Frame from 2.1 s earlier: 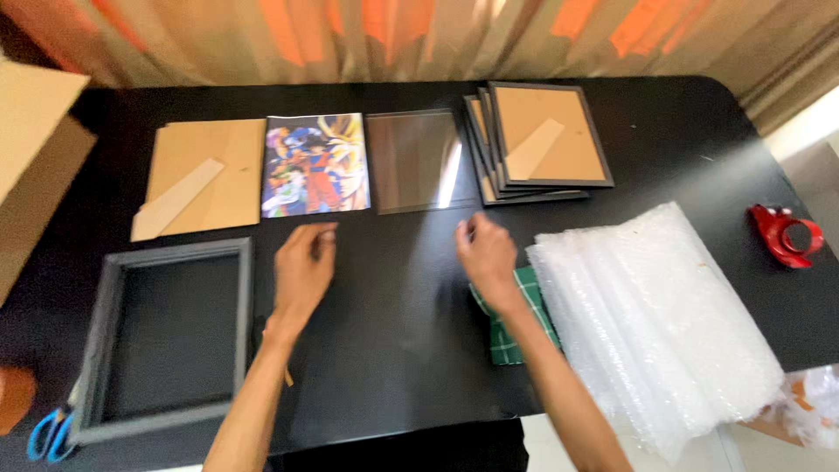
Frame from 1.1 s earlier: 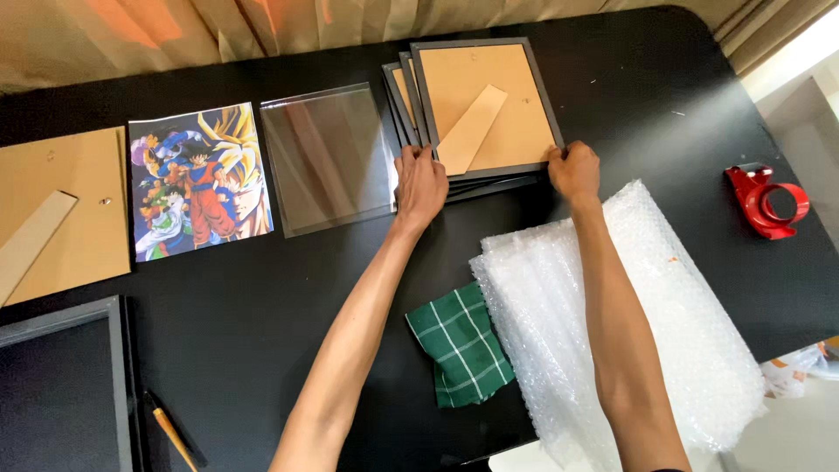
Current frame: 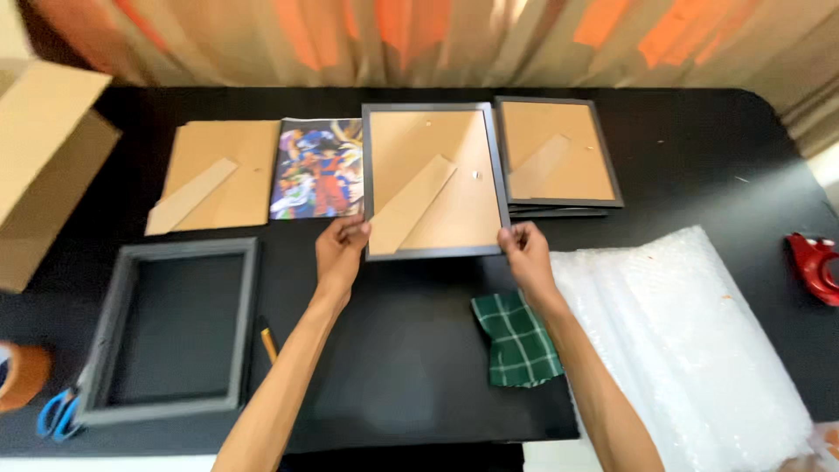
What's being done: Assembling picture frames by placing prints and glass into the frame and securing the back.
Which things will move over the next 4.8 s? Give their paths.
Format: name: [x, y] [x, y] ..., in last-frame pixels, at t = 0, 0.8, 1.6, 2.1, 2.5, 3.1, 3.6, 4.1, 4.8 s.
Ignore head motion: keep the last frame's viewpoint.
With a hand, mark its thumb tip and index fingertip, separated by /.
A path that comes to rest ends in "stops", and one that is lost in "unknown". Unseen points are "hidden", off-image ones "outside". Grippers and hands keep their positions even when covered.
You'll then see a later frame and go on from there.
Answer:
dark grey picture frame with glass: [434, 181] [366, 339] stops
brown backing board with stand: [434, 181] [367, 338] [367, 334] stops
craft knife with orange handle: [269, 345] [269, 345] [269, 345] [269, 345] [269, 345] [304, 344] [377, 375] [455, 269] [444, 270]
left hand: [368, 223]/[363, 216] [300, 398]/[301, 378] [301, 397]/[300, 376] [301, 398]/[297, 377] [275, 378]/[272, 380] [306, 375]/[299, 371] [362, 382]/[358, 384] [358, 366]/[354, 346] [361, 364]/[357, 346]
right hand: [504, 229]/[508, 238] [450, 381]/[455, 390] [438, 386]/[447, 393] [437, 390]/[448, 390] [440, 391]/[444, 391] [406, 398]/[408, 387] [387, 350]/[383, 347] [450, 267]/[442, 269] [432, 271]/[428, 274]

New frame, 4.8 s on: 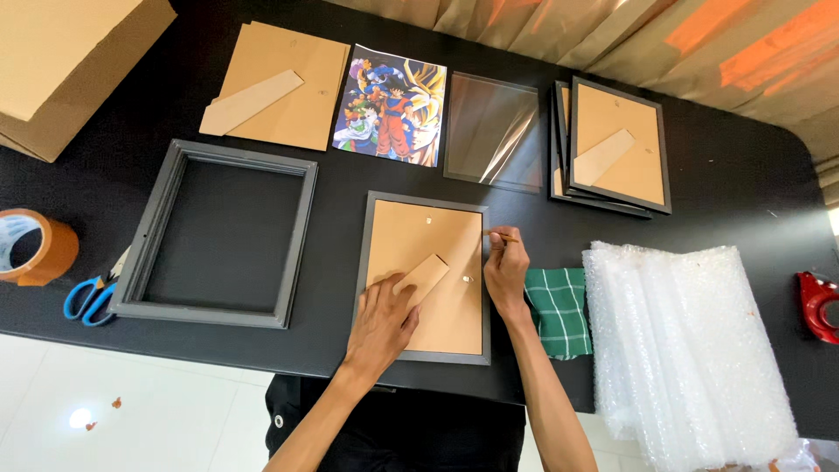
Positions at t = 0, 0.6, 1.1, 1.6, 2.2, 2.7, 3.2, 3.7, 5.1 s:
brown backing board with stand: [425, 277] [425, 277] [422, 279] [427, 283] [417, 285] [424, 274] [353, 190] [283, 90] [277, 89]
craft knife with orange handle: [505, 236] [504, 237] [514, 237] [541, 236] [524, 242] [507, 248] [442, 226] [346, 115] [422, 166]
left hand: [418, 308]/[414, 290] [419, 308]/[414, 288] [415, 310]/[412, 292] [415, 314]/[404, 305] [395, 319]/[370, 324] [364, 297]/[337, 272] [267, 213]/[282, 219] [203, 88]/[212, 99] [269, 140]/[280, 138]
right hand: [498, 233]/[492, 236] [500, 234]/[495, 236] [514, 232]/[502, 234] [544, 229]/[532, 229] [479, 232]/[454, 232] [487, 242]/[478, 250] [429, 217]/[424, 227] [338, 120]/[343, 127] [431, 150]/[419, 163]

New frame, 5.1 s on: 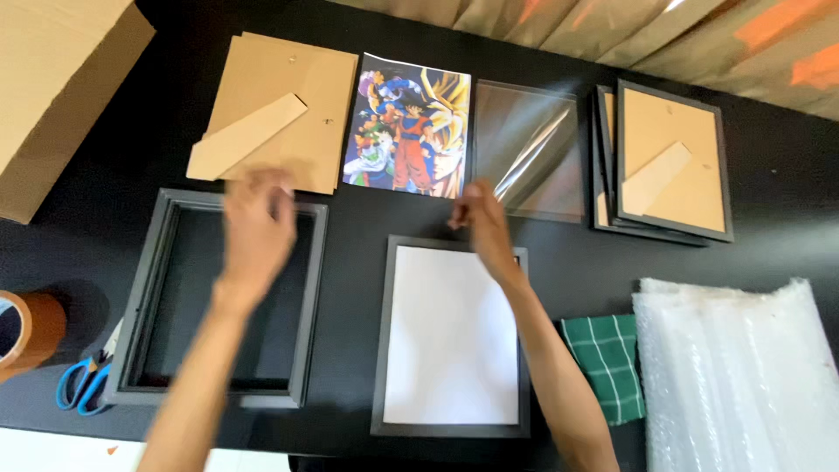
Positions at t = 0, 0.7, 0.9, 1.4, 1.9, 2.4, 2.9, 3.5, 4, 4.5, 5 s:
craft knife with orange handle: [463, 210] [558, 297] [575, 277] [576, 270] [565, 276] [564, 294] [566, 294] [563, 290] [559, 286] [604, 290] [338, 289]
left hand: [281, 190]/[293, 187] [401, 313]/[397, 288] [402, 312]/[396, 285] [405, 307]/[400, 282] [404, 309]/[401, 286] [405, 309]/[402, 288] [409, 312]/[402, 288] [410, 311]/[405, 288] [438, 299]/[431, 264] [476, 270]/[471, 262] [478, 285]/[478, 278]
right hand: [473, 188]/[457, 201] [547, 292]/[553, 285] [570, 271]/[568, 271] [571, 263]/[564, 266] [561, 270]/[554, 272] [558, 288]/[553, 287] [559, 288]/[554, 285] [559, 285]/[552, 283] [552, 281]/[548, 280] [600, 283]/[599, 277] [334, 307]/[337, 318]

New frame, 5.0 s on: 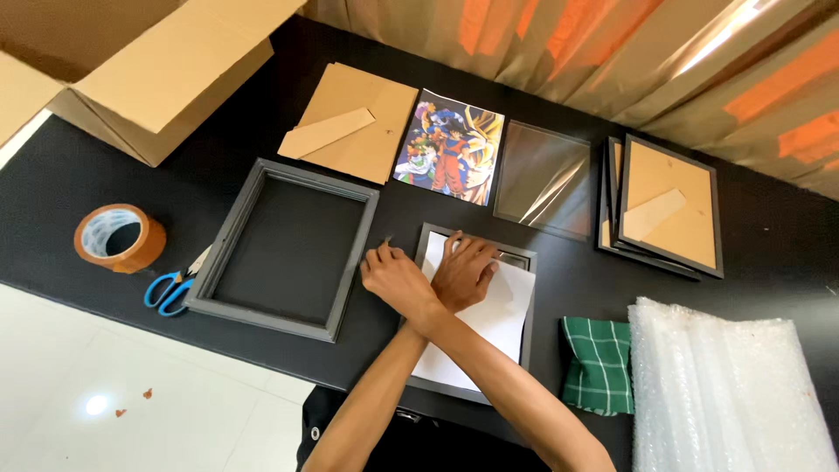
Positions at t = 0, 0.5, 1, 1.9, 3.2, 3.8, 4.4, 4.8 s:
husky dog photo print: [472, 316] [467, 328] [511, 352] [481, 179] [452, 141] [452, 145] stops
craft knife with orange handle: [385, 246] [379, 278] stops
green checked cloth: [596, 364] [596, 364] [596, 364] [596, 364] [596, 364] [596, 364] [589, 359] [553, 304]
left hand: [495, 265]/[496, 260] [484, 272]/[486, 272] [481, 292]/[498, 258] [405, 332]/[408, 312] [414, 326]/[415, 306] [414, 327]/[416, 305] [414, 335]/[413, 309] [420, 317]/[419, 287]
right hand: [379, 262]/[380, 271] [428, 301]/[412, 282] [527, 353]/[515, 325] [517, 206]/[522, 210] [487, 160]/[487, 167] [486, 162]/[486, 166] [575, 366]/[615, 345] [554, 326]/[570, 297]

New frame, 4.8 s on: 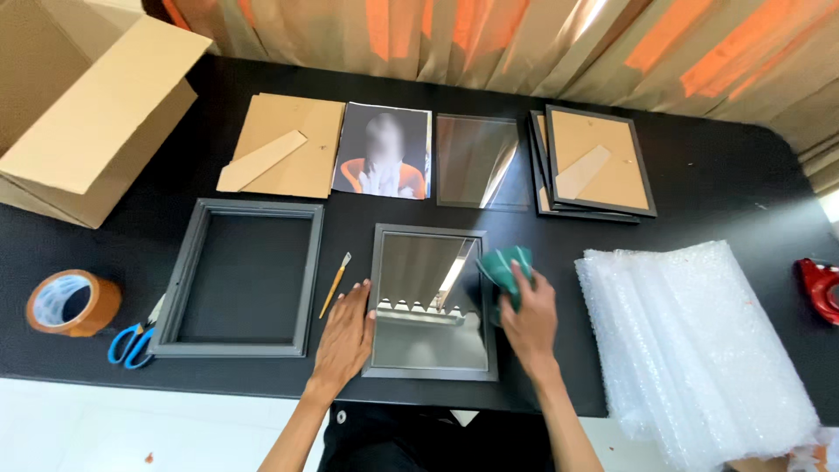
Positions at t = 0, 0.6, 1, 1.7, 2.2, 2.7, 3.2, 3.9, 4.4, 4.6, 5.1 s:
green checked cloth: [507, 275] [487, 254] [479, 265] [481, 277] [458, 251] [406, 254] [407, 263] [414, 291] [415, 316] [405, 348] [434, 355]
right hand: [506, 295]/[514, 264] [479, 267]/[491, 246] [479, 282]/[484, 259] [483, 291]/[479, 266] [451, 264]/[449, 239] [404, 272]/[394, 247] [407, 282]/[397, 261] [414, 307]/[402, 283] [420, 336]/[404, 313] [416, 372]/[394, 353] [438, 364]/[413, 342]

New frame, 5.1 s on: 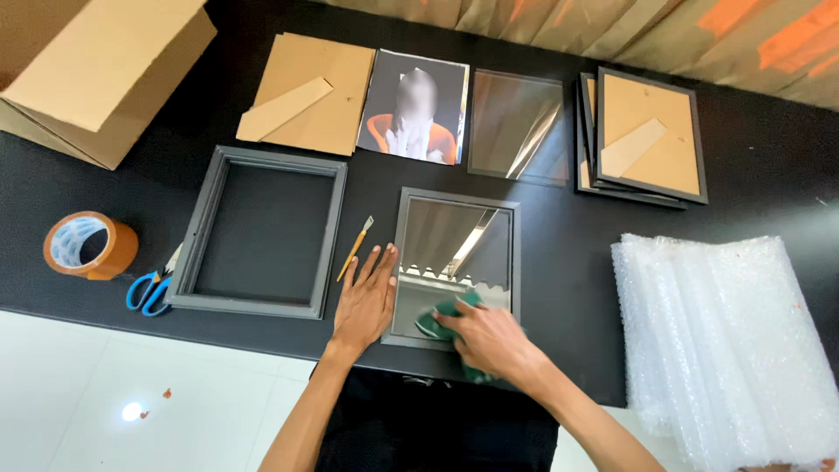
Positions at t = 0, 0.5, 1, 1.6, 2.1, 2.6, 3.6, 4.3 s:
green checked cloth: [455, 325] [449, 334] [478, 342] [510, 238] [502, 243] [463, 219] [578, 273] [578, 273]
left hand: [396, 282]/[396, 249] [395, 280]/[397, 247] [397, 282]/[397, 249] [395, 281]/[399, 251] [396, 279]/[401, 249] [395, 280]/[400, 250] [401, 273]/[396, 252] [401, 262]/[399, 250]
right hand: [459, 335]/[435, 310] [456, 357]/[428, 321] [480, 357]/[461, 327] [510, 250]/[508, 223] [493, 256]/[495, 227] [450, 238]/[453, 218] [511, 298]/[524, 277] [520, 285]/[529, 276]

